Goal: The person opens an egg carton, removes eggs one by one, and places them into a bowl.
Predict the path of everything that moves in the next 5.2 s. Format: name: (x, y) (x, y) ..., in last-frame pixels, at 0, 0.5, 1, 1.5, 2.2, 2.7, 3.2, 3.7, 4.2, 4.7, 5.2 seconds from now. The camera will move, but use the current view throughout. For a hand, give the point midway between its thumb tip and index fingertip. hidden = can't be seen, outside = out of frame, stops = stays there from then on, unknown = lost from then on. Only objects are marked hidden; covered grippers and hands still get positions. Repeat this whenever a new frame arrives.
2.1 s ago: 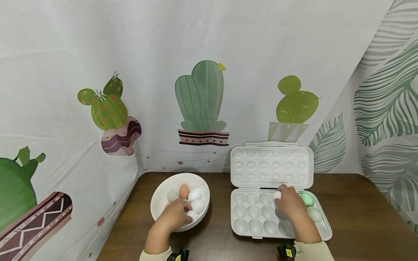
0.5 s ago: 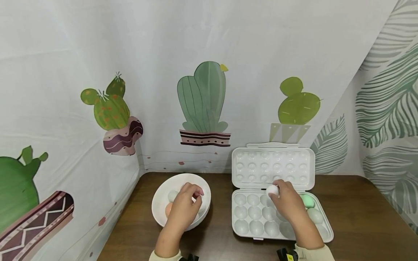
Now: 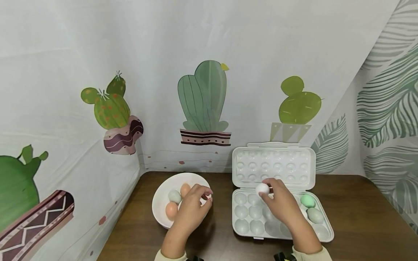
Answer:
white egg: (263, 189) (251, 191) (242, 195) (235, 200) (231, 202) (229, 202) (220, 200) (206, 197) (198, 197) (195, 198) (190, 202)
left hand: (207, 196) (213, 193) (222, 196) (228, 199) (229, 202) (227, 202) (217, 200) (205, 195) (198, 195) (194, 196) (189, 199)
right hand: (257, 187) (245, 190) (236, 193) (230, 198) (226, 200) (226, 200) (227, 198) (230, 197) (233, 195) (245, 192) (258, 196)

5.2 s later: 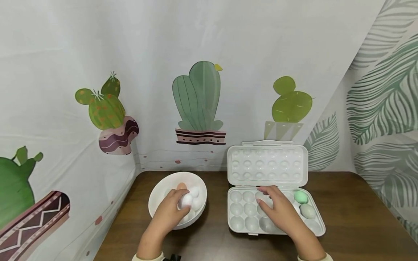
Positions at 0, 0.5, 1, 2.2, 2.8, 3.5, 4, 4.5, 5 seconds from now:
white egg: (186, 201) (182, 206) (179, 208) (175, 212) stops
left hand: (185, 198) (180, 202) (177, 206) (173, 211) (173, 212) (173, 213) (174, 212) (174, 211) (173, 208)
right hand: (252, 193) (261, 200) (275, 203) (282, 207) (282, 207) unknown

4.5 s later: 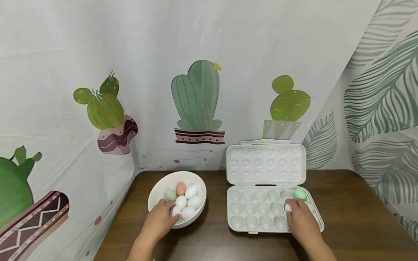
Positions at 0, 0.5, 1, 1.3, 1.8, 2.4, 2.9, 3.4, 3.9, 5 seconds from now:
white egg: (289, 207) (289, 207) (289, 203) (289, 202) (286, 200) (277, 198) (266, 197) (257, 199) (247, 203) (238, 211)
left hand: (173, 210) (173, 207) (172, 199) (173, 197) (180, 196) (193, 194) (205, 194) (216, 197) (224, 201) (233, 210)
right hand: (282, 205) (282, 205) (281, 201) (280, 200) (278, 196) (269, 196) (260, 194) (249, 195) (240, 199) (231, 208)

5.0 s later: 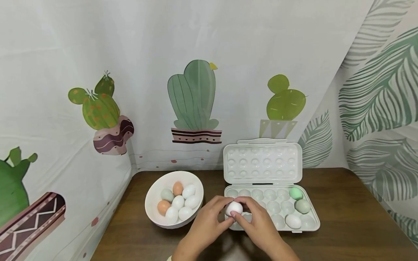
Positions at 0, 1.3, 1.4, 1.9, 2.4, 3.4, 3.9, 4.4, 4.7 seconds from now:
white egg: (234, 210) (232, 210) (231, 209) (229, 208) (223, 205) (203, 196) (193, 194) (187, 195) (185, 197)
left hand: (230, 208) (228, 209) (228, 209) (227, 207) (221, 205) (202, 194) (191, 193) (185, 193) (183, 195)
right hand: (228, 207) (227, 208) (227, 207) (229, 206) (230, 205) (249, 195) (260, 193) (267, 200) (271, 204)

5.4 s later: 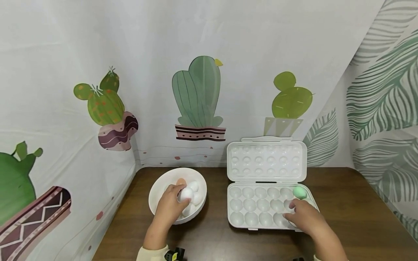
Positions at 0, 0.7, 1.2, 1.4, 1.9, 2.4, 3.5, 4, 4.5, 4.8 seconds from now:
white egg: hidden (294, 217) (294, 217) (294, 217) (294, 216) (295, 213) (289, 208) (282, 206) (276, 203) (274, 202)
left hand: (183, 192) (183, 193) (183, 193) (183, 194) (183, 194) (183, 193) (184, 190) (188, 189) (198, 191) (202, 191)
right hand: (281, 210) (286, 215) (286, 216) (286, 216) (286, 215) (286, 212) (280, 205) (274, 203) (269, 200) (266, 199)

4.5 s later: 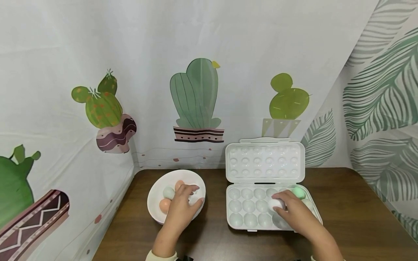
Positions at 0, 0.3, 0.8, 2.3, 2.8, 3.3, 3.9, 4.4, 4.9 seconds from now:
white egg: (275, 204) (273, 203) (268, 203) (255, 206) (251, 207) (247, 208) (241, 212) (238, 212) (237, 214)
left hand: (197, 193) (200, 193) (206, 194) (218, 201) (222, 204) (224, 206) (228, 208) (231, 211) (233, 212)
right hand: (268, 201) (265, 200) (260, 200) (248, 203) (244, 205) (240, 207) (234, 211) stops

